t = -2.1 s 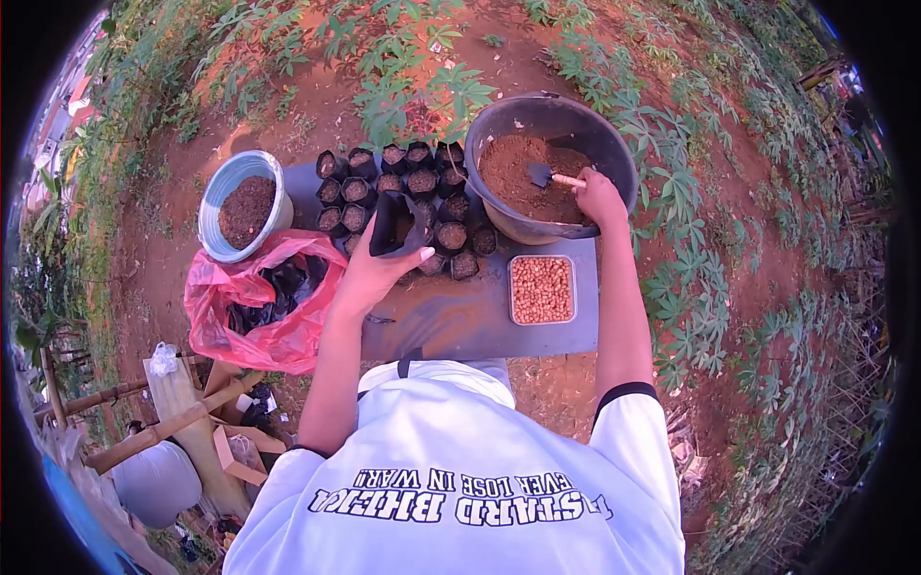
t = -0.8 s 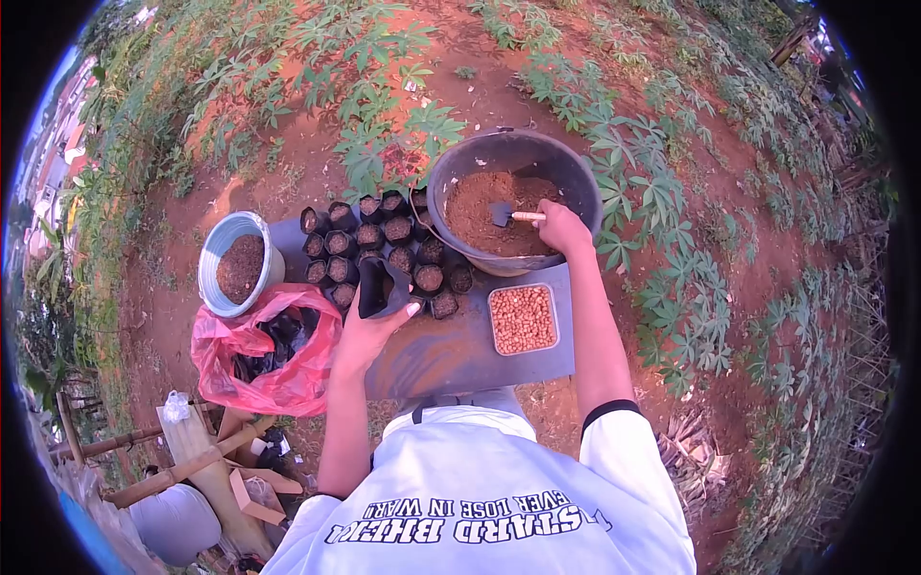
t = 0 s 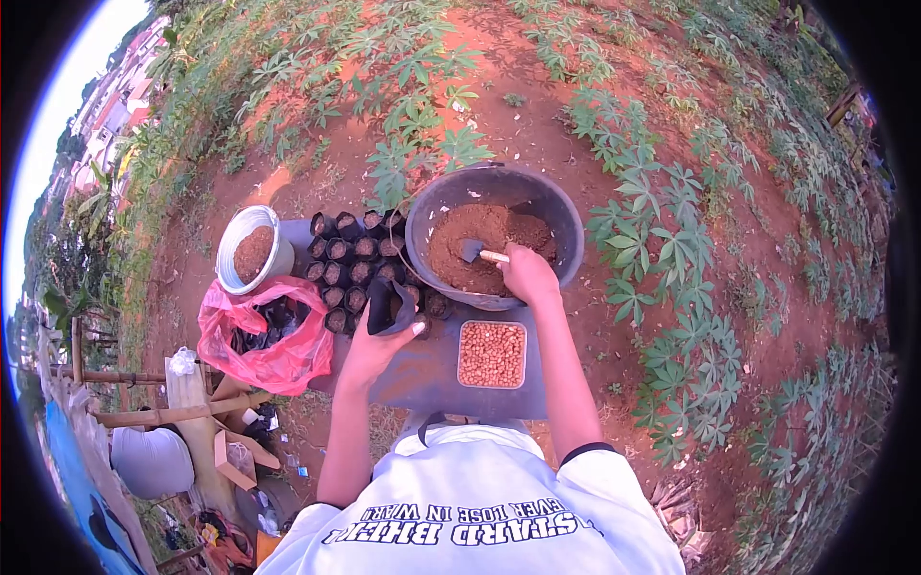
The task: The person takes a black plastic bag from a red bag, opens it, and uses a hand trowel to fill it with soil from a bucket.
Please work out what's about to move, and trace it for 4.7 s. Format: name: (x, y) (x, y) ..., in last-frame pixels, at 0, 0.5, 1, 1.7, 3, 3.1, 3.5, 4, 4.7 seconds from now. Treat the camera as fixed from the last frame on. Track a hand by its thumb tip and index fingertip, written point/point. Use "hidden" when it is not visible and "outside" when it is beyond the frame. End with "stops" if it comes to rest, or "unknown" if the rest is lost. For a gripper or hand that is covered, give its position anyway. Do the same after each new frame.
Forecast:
small black plastic planting bag: (390, 306) (420, 317) (408, 312) (389, 288) (371, 306) (376, 309) (384, 308) (409, 324) (441, 337)
hand trowel with wooden handle: (482, 253) (477, 257) (471, 253) (484, 271) (360, 309) (365, 311) (415, 313) (543, 276) (531, 229)
left hand: (419, 328)/(404, 294) (451, 336)/(429, 303) (440, 330)/(409, 293) (406, 304)/(386, 271) (363, 317)/(359, 283) (372, 321)/(366, 287) (399, 325)/(384, 296) (430, 340)/(413, 322) (462, 350)/(439, 326)
right hand: (502, 264)/(510, 259) (499, 266)/(506, 262) (499, 266)/(503, 258) (516, 299)/(517, 281) (380, 330)/(383, 310) (385, 335)/(390, 315) (449, 342)/(455, 321) (581, 292)/(578, 281) (551, 232)/(548, 224)

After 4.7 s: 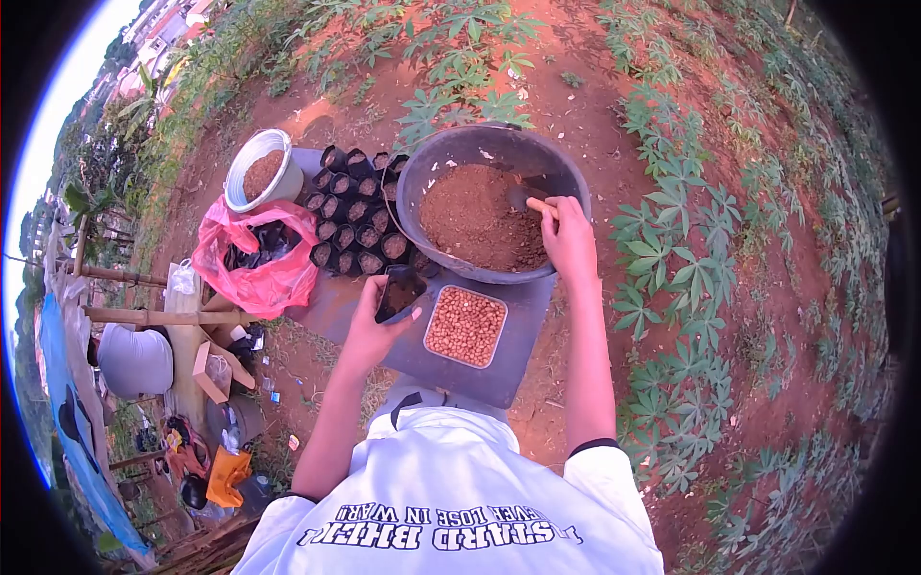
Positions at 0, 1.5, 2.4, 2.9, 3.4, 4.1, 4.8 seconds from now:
small black plastic planting bag: (399, 293) (387, 254) (325, 225) (344, 236) (385, 257) (342, 269) (311, 229)
hand trowel with wooden handle: (530, 203) (528, 222) (485, 218) (503, 218) (491, 224) (480, 233) (501, 236)
left hand: (418, 313)/(400, 282) (401, 273)/(391, 246) (335, 241)/(332, 210) (362, 255)/(353, 231) (404, 277)/(392, 252) (360, 282)/(349, 259) (322, 244)/(316, 225)
right hand: (551, 212)/(551, 202) (534, 227)/(538, 225) (510, 220)/(514, 219) (521, 228)/(535, 217) (506, 227)/(520, 223) (496, 235)/(511, 230) (517, 242)/(534, 238)

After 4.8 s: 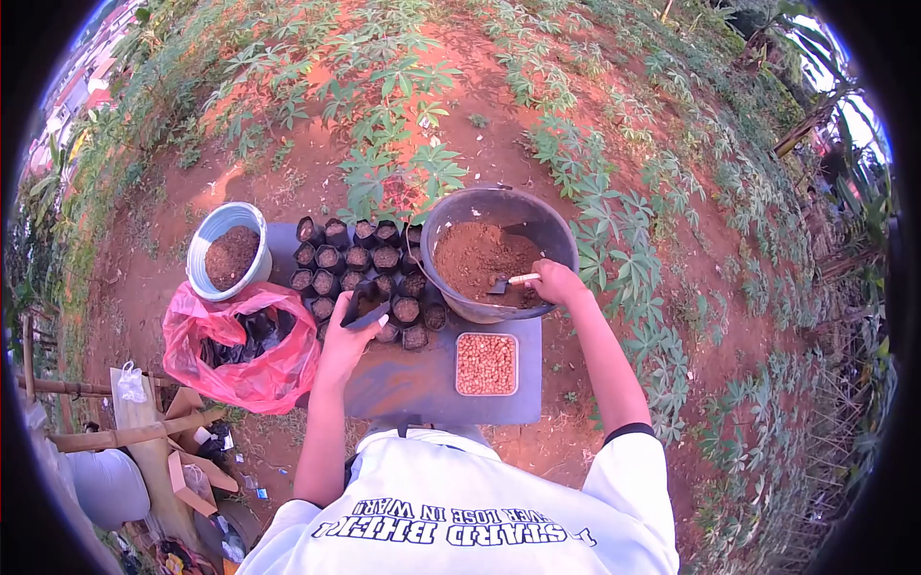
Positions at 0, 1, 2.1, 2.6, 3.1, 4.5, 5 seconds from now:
small black plastic planting bag: (366, 306) (355, 308) (341, 326) (346, 312) (379, 296) (515, 315) (484, 322)
hand trowel with wooden handle: (511, 280) (509, 280) (502, 267) (536, 251) (540, 267) (592, 319) (555, 320)
left hand: (384, 319)/(370, 302) (376, 316)/(360, 298) (363, 335)/(346, 319) (367, 324)/(351, 297) (397, 313)/(383, 287) (528, 331)/(508, 297) (498, 332)/(474, 298)
right hand: (527, 282)/(537, 276) (525, 283)/(538, 279) (521, 269)/(532, 265) (553, 261)/(564, 261) (560, 277)/(570, 275) (616, 326)/(621, 309) (582, 324)/(586, 306)

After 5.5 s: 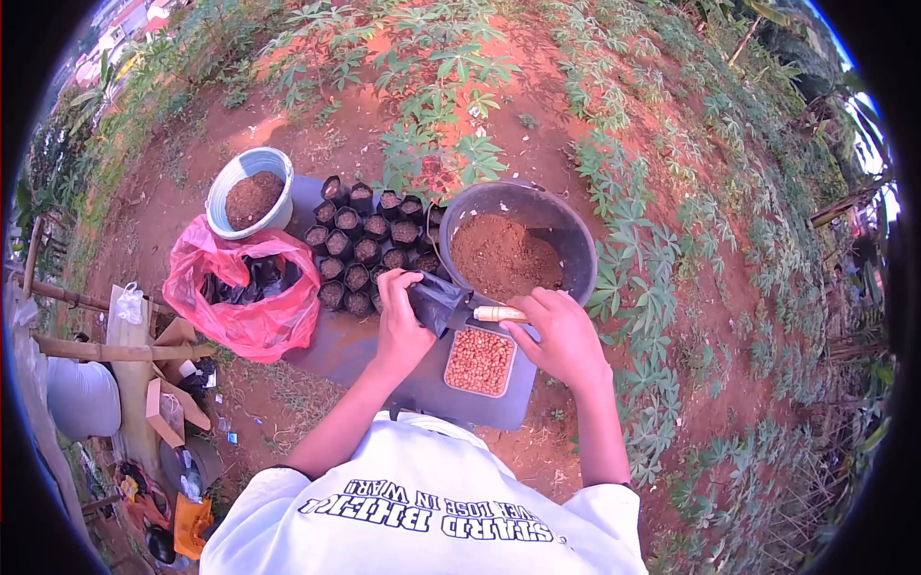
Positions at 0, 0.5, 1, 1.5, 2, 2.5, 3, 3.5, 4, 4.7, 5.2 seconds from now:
small black plastic planting bag: (433, 303) (386, 293) (377, 286) (418, 295) (465, 306) (493, 313) (463, 302) (425, 295) (402, 289) (370, 290) (360, 301)
hand trowel with wooden handle: (476, 312) (410, 289) (454, 308) (542, 345) (568, 319) (586, 297) (567, 256) (532, 241) (527, 251) (513, 281) (511, 279)
left hand: (436, 310)/(416, 273) (395, 309)/(372, 271) (389, 302)/(377, 277) (437, 314)/(433, 283) (487, 324)/(475, 294) (517, 331)/(499, 303) (489, 314)/(468, 288) (451, 307)/(429, 284) (423, 303)/(406, 280) (392, 305)/(381, 277) (383, 319)/(373, 295)
right hand: (509, 327)/(519, 310) (435, 306)/(447, 289) (482, 337)/(494, 323) (562, 370)/(568, 363) (587, 347)/(581, 336) (595, 327)/(596, 311) (595, 274)/(596, 250) (561, 253)/(559, 239) (554, 261)/(552, 249) (544, 288)/(541, 282) (533, 287)/(537, 282)

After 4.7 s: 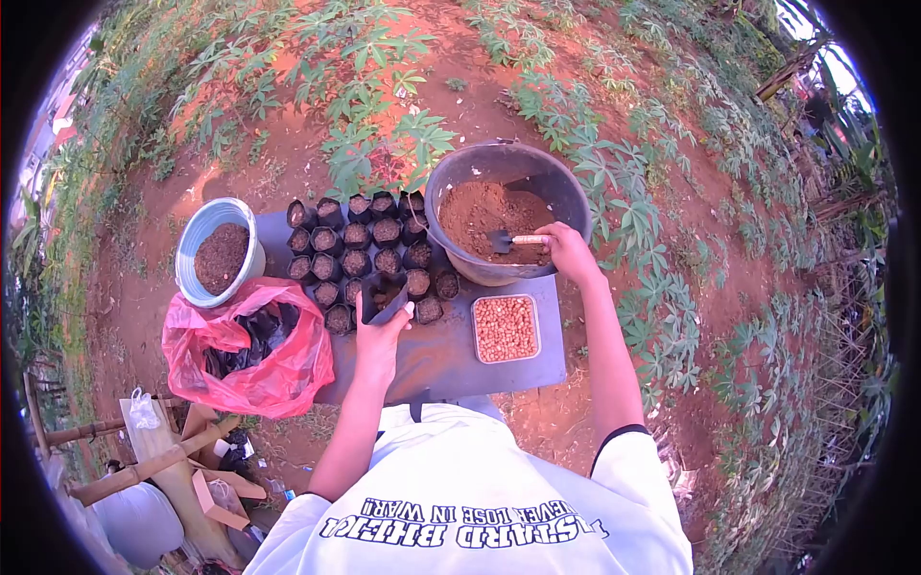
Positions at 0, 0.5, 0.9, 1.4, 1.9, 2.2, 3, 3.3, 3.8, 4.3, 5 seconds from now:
small black plastic planting bag: (383, 300) (377, 315) (388, 319) (431, 336) (454, 337) (450, 328) (432, 277) (403, 292) (365, 315) (343, 329) (377, 311)
hand trowel with wooden handle: (514, 240) (510, 239) (507, 236) (507, 228) (513, 228) (530, 220) (562, 239) (532, 269) (436, 320) (405, 333) (411, 318)
left hand: (411, 307)/(389, 283) (407, 324)/(387, 304) (421, 322)/(398, 303) (458, 334)/(441, 323) (482, 335)/(452, 319) (479, 329)/(445, 315) (452, 288)/(420, 267) (423, 298)/(390, 275) (378, 325)/(343, 297) (359, 334)/(322, 309) (394, 325)/(360, 292)
right hand: (547, 236)/(541, 231) (534, 239)/(535, 233) (537, 237)/(534, 228) (535, 217)/(529, 209) (544, 219)/(540, 210) (562, 219)/(564, 210) (598, 254)/(602, 242) (573, 284)/(579, 271) (486, 330)/(494, 311) (454, 343)/(463, 325) (457, 332)/(466, 314)

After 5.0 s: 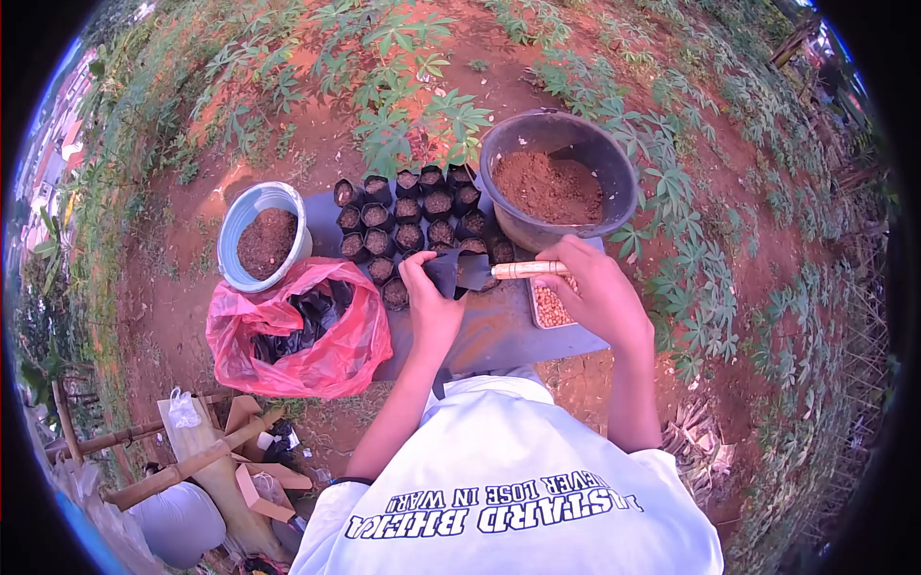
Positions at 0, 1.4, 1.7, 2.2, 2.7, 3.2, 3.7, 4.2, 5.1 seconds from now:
small black plastic planting bag: (448, 273) (599, 266) (599, 262) (571, 267) (560, 215) (527, 148) (525, 165) stops
hand trowel with wooden handle: (494, 270) (675, 254) (685, 232) (647, 199) (691, 197) (604, 158) (576, 164) (573, 168) (575, 175)
left hand: (463, 288)/(431, 254) (607, 281)/(595, 248) (613, 273)/(593, 253) (591, 272)/(562, 259) (582, 223)/(553, 207) (548, 156)/(518, 144) (538, 170)/(516, 152) stops
right hand: (541, 281)/(547, 263) (693, 259)/(695, 249) (716, 234)/(706, 229) (673, 226)/(656, 218) (694, 234)/(687, 220) (619, 189)/(617, 174) (593, 174)/(595, 165) (592, 184)/(587, 172) (592, 191)/(591, 177)

